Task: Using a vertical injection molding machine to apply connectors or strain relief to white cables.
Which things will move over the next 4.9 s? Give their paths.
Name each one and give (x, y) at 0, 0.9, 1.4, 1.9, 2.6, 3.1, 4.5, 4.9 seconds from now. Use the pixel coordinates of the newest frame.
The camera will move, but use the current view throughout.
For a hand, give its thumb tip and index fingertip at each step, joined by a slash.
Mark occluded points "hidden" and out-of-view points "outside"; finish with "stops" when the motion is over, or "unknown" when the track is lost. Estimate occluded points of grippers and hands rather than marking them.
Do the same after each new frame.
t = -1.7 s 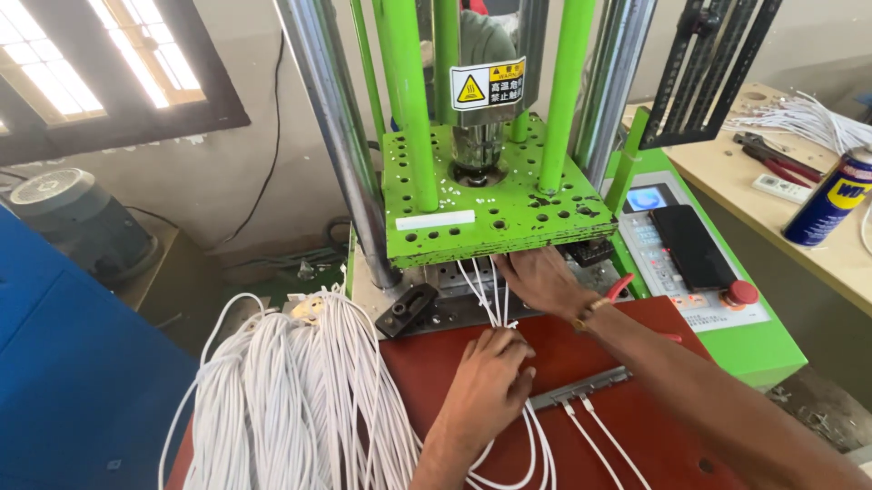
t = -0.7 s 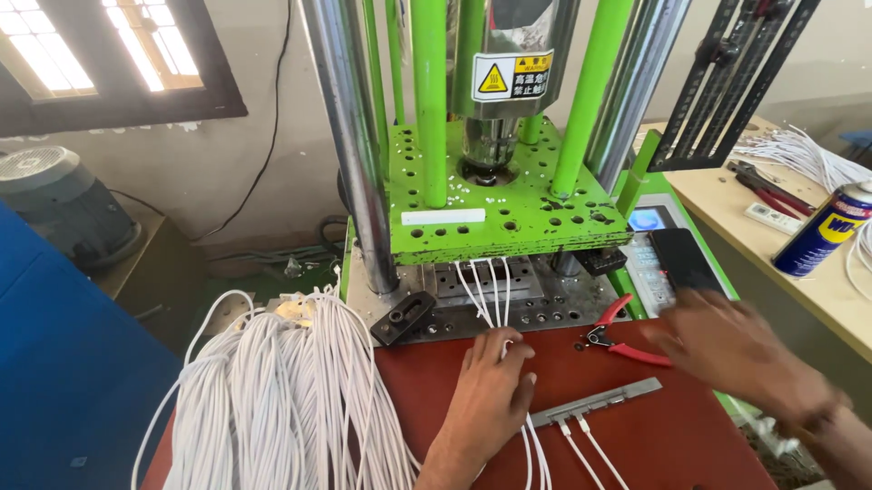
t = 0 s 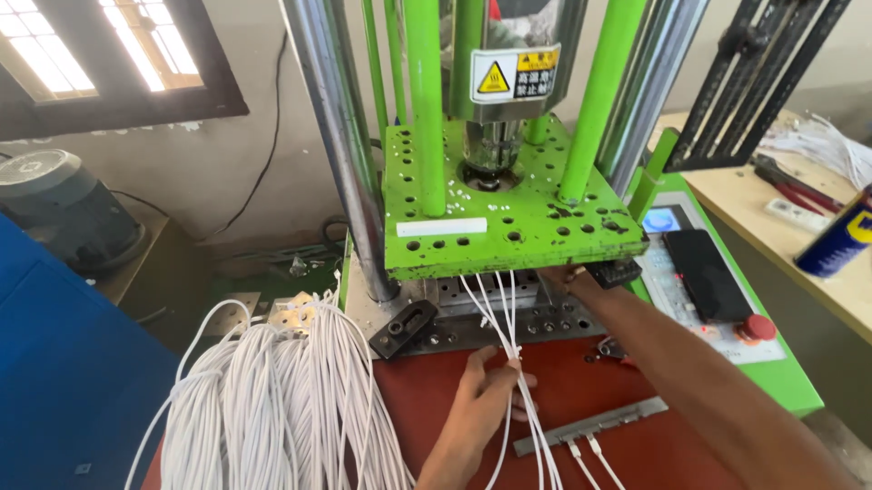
looped white cable with two connectors: (597, 470) (597, 470) (597, 470) (597, 470) (538, 410) (533, 387) (550, 384) (549, 387)
gray metal connector holder bar: hidden (489, 259) (511, 387) stops
gray metal connector holder bar: (590, 426) (590, 426) (590, 426) (594, 441) (494, 291) hidden hidden hidden
right hand: (520, 245)/(520, 225) (544, 283)/(560, 287) (562, 383)/(564, 361) (642, 442)/(626, 417) (525, 290)/(523, 280) (516, 258)/(516, 246) (526, 229)/(516, 228) (517, 228)/(503, 228)

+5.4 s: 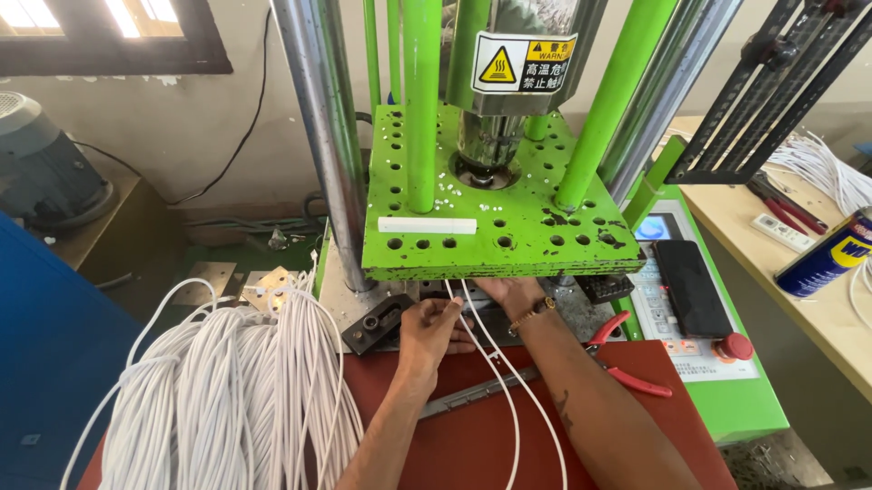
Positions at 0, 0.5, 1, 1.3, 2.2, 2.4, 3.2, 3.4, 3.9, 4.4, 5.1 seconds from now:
looped white cable with two connectors: (518, 388) (521, 390) (514, 387) (513, 387) (510, 389) (510, 388) (512, 387) (511, 388) (514, 391) (516, 391) (526, 426)
right hand: (500, 220)/(474, 219) (507, 225)/(478, 224) (509, 224)/(482, 222) (500, 226)/(476, 226) (494, 224)/(470, 226) (495, 225)/(471, 227) (498, 225)/(472, 226) (496, 226)/(472, 228) (493, 226)/(471, 228) (502, 225)/(474, 227) (646, 305)/(639, 256)

